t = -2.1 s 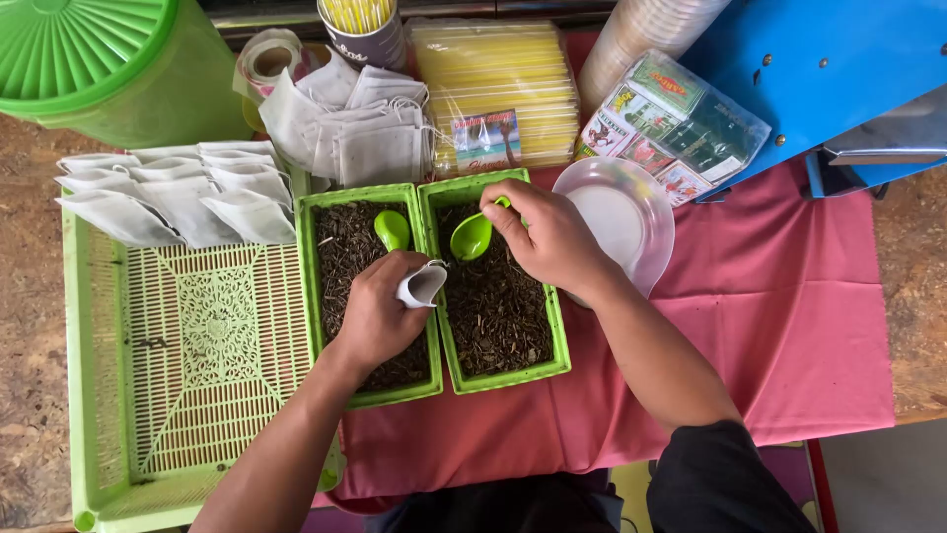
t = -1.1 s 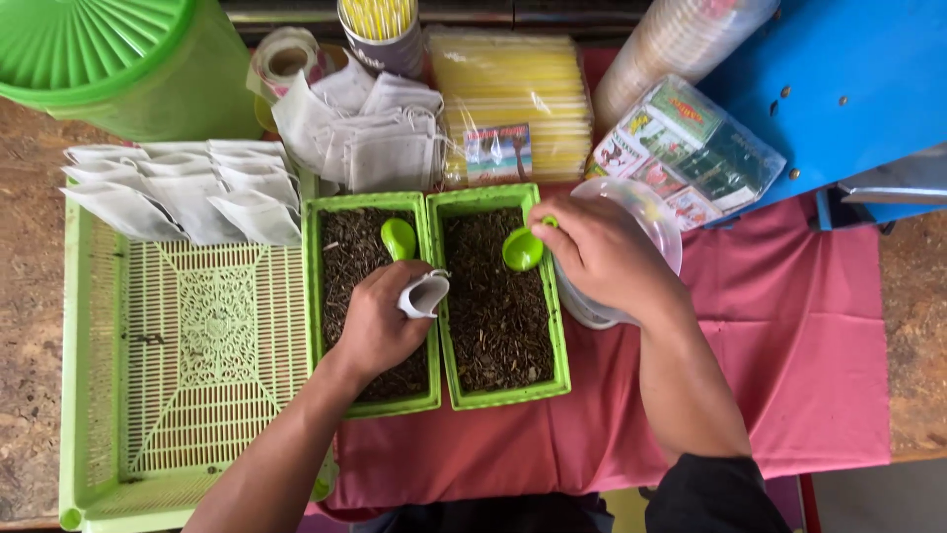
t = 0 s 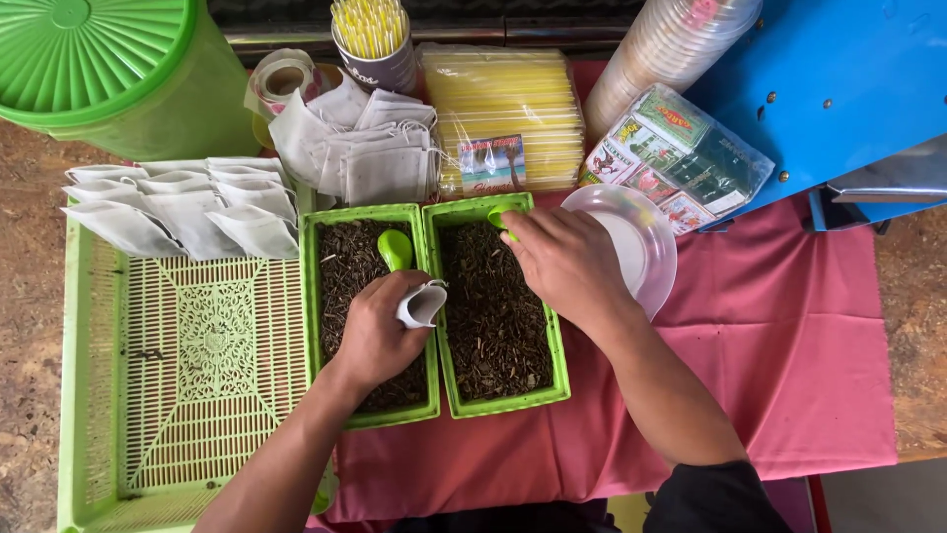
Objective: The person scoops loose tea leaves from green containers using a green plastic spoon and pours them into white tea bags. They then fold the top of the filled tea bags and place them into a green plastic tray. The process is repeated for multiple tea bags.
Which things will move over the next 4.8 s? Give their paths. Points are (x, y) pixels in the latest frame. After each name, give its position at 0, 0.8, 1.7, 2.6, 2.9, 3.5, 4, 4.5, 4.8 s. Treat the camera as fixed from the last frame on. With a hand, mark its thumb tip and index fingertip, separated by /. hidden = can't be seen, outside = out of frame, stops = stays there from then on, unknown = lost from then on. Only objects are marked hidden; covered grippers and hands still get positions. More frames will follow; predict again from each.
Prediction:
green plastic spoon: (502, 222) (483, 246) (489, 250) (521, 228) (523, 229) (524, 225) (527, 225) (524, 234) (526, 238)
right hand: (508, 232)/(500, 218) (490, 242)/(482, 240) (493, 232)/(487, 241) (543, 192)/(530, 206) (548, 188)/(534, 202) (553, 185)/(537, 200) stops

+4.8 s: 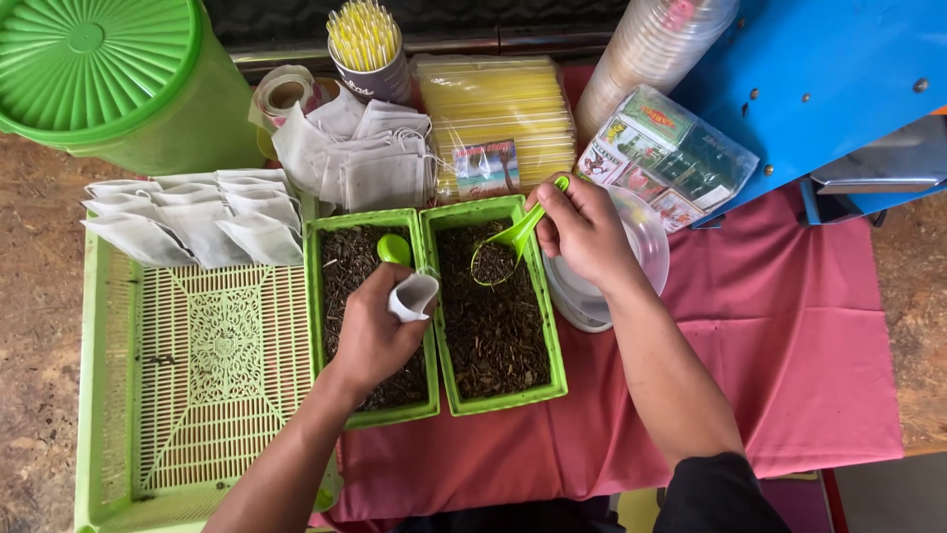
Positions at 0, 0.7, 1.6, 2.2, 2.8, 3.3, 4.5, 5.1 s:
green plastic spoon: (516, 235) (512, 217) (519, 208) (517, 209) (499, 220) (466, 234) (454, 246) (447, 254)
white tea bag: (413, 298) (426, 272) (429, 277) (427, 274) (430, 274) (426, 281) stops
left hand: (428, 301)/(416, 279) (459, 278)/(420, 251) (456, 282)/(422, 258) (457, 285)/(418, 255) (458, 289)/(418, 255) (461, 293)/(407, 259) (445, 295)/(419, 247) (449, 294)/(420, 257)
right hand: (545, 185)/(528, 199) (542, 165)/(524, 184) (543, 161)/(528, 179) (539, 162)/(526, 181) (525, 170)/(508, 184) (486, 193)/(476, 204) (465, 213)/(458, 228) (461, 227)/(455, 236)

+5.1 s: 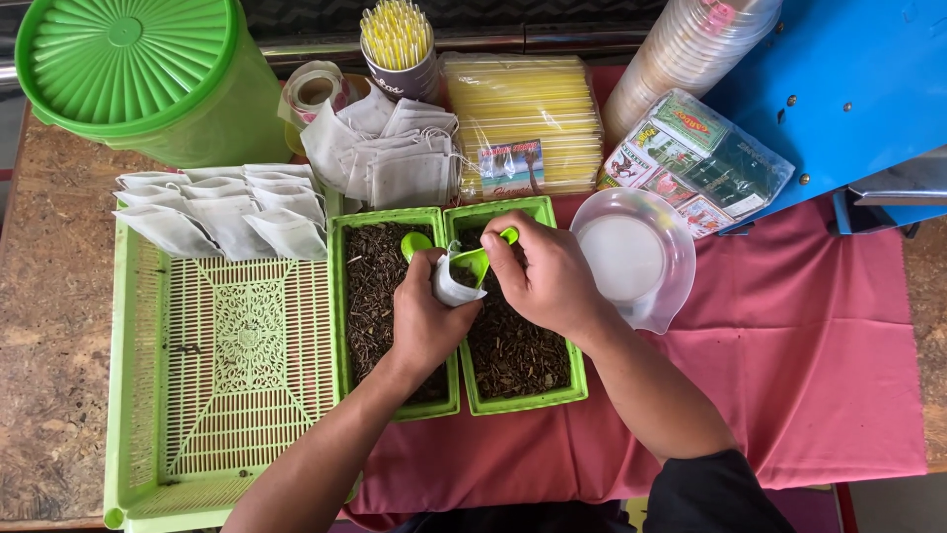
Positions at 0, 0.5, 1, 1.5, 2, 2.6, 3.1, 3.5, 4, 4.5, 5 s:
green plastic spoon: (478, 259) (478, 258) (475, 257) (471, 262) (529, 245) (477, 241) (477, 231) (491, 257) (522, 235) (539, 226) (544, 220)
white tea bag: (454, 284) (457, 285) (454, 282) (452, 281) (450, 274) stops
left hand: (474, 297)/(446, 259) (478, 298)/(450, 259) (475, 294)/(448, 261) (476, 293)/(445, 258) (470, 287)/(444, 254) stops
right hand: (493, 233)/(486, 242) (493, 231)/(487, 239) (492, 232)/(486, 238) (487, 253)/(477, 250) (530, 220)/(536, 223) (485, 248)/(474, 233) (486, 241)/(473, 221) (491, 243)/(489, 247) (530, 204)/(526, 223) (563, 182)/(553, 201) (576, 171)/(561, 189)

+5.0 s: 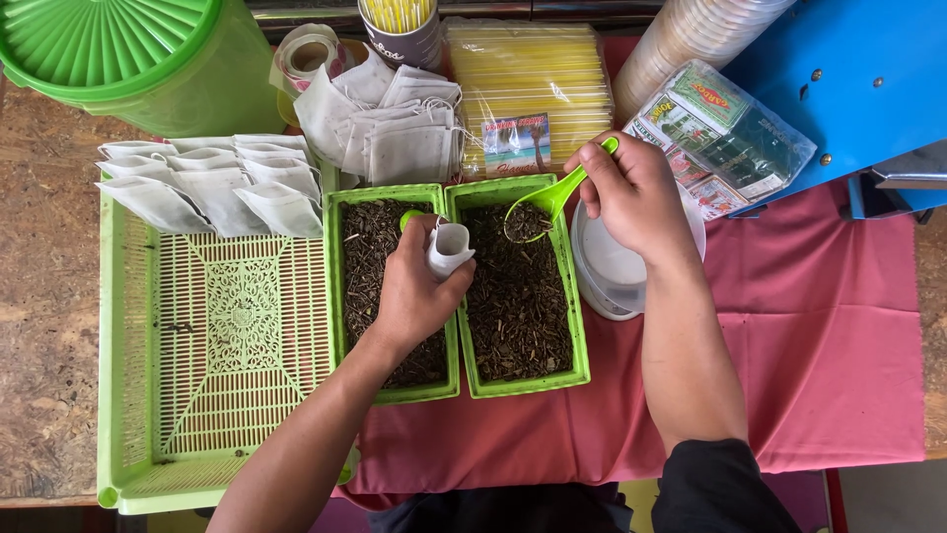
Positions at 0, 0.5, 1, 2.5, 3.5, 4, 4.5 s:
green plastic spoon: (550, 200) (554, 198) (531, 205) (529, 208) (490, 232) (487, 234) (481, 235)
right hand: (586, 147)/(569, 167) (594, 145)/(573, 163) (567, 155)/(551, 173) (563, 161)/(549, 177) (517, 199)/(507, 212) (512, 201)/(502, 212) (501, 212)/(487, 214)

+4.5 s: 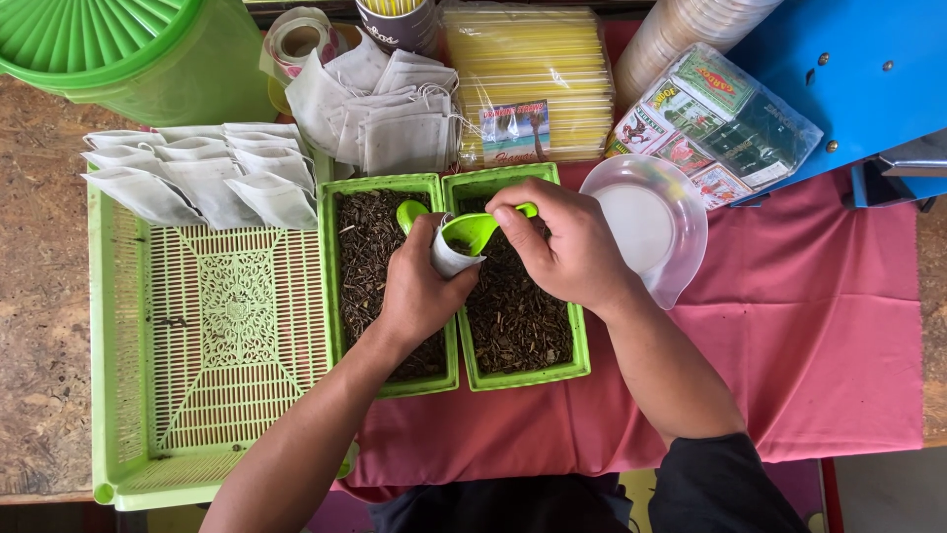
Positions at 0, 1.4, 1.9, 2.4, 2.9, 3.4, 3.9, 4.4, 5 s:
green plastic spoon: (481, 227) (526, 198) stops
white tea bag: (453, 253) (456, 248) (453, 249) (458, 246) (476, 257) (466, 253) (471, 238) (471, 234) (458, 229)
left hand: (474, 267)/(451, 222) (474, 266)/(453, 221) (472, 267)/(453, 225) (485, 269)/(455, 230) (497, 291)/(487, 270) (486, 277)/(481, 267) (475, 258)/(464, 233) (479, 266)/(463, 249) (461, 255)/(452, 249)
right hand: (501, 202)/(487, 205) (554, 163)/(556, 146) (473, 252)/(458, 232) (485, 242)/(478, 242) (499, 239)/(491, 242) (498, 243)/(490, 236) (501, 229)/(493, 226) (498, 224)/(494, 217) (503, 234)/(481, 176)

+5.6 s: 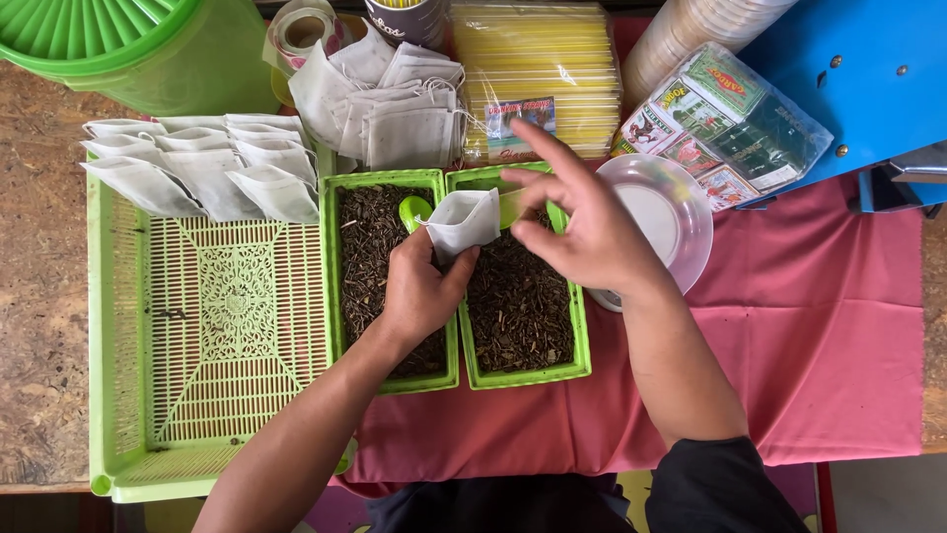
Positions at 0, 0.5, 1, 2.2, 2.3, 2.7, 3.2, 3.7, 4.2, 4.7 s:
white tea bag: (463, 224) (464, 228) (469, 248) (481, 226) (480, 215) (476, 217) (467, 234) (474, 237) (480, 239) (485, 249)
left hand: (465, 250)/(457, 247) (467, 257)/(458, 251) (484, 264)/(473, 250) (473, 246)/(456, 227) (467, 243)/(432, 222) (504, 291)/(477, 226) (479, 266)/(469, 234) (495, 259)/(486, 256) stops
right hand: (516, 233)/(502, 136) (498, 227)/(479, 194) (491, 241)/(486, 231) (517, 210)/(514, 202) (513, 209)/(517, 203) (469, 250)/(472, 246) (489, 236)/(491, 194) (497, 223)/(512, 219) (508, 231)/(493, 224) (495, 255)/(494, 253)

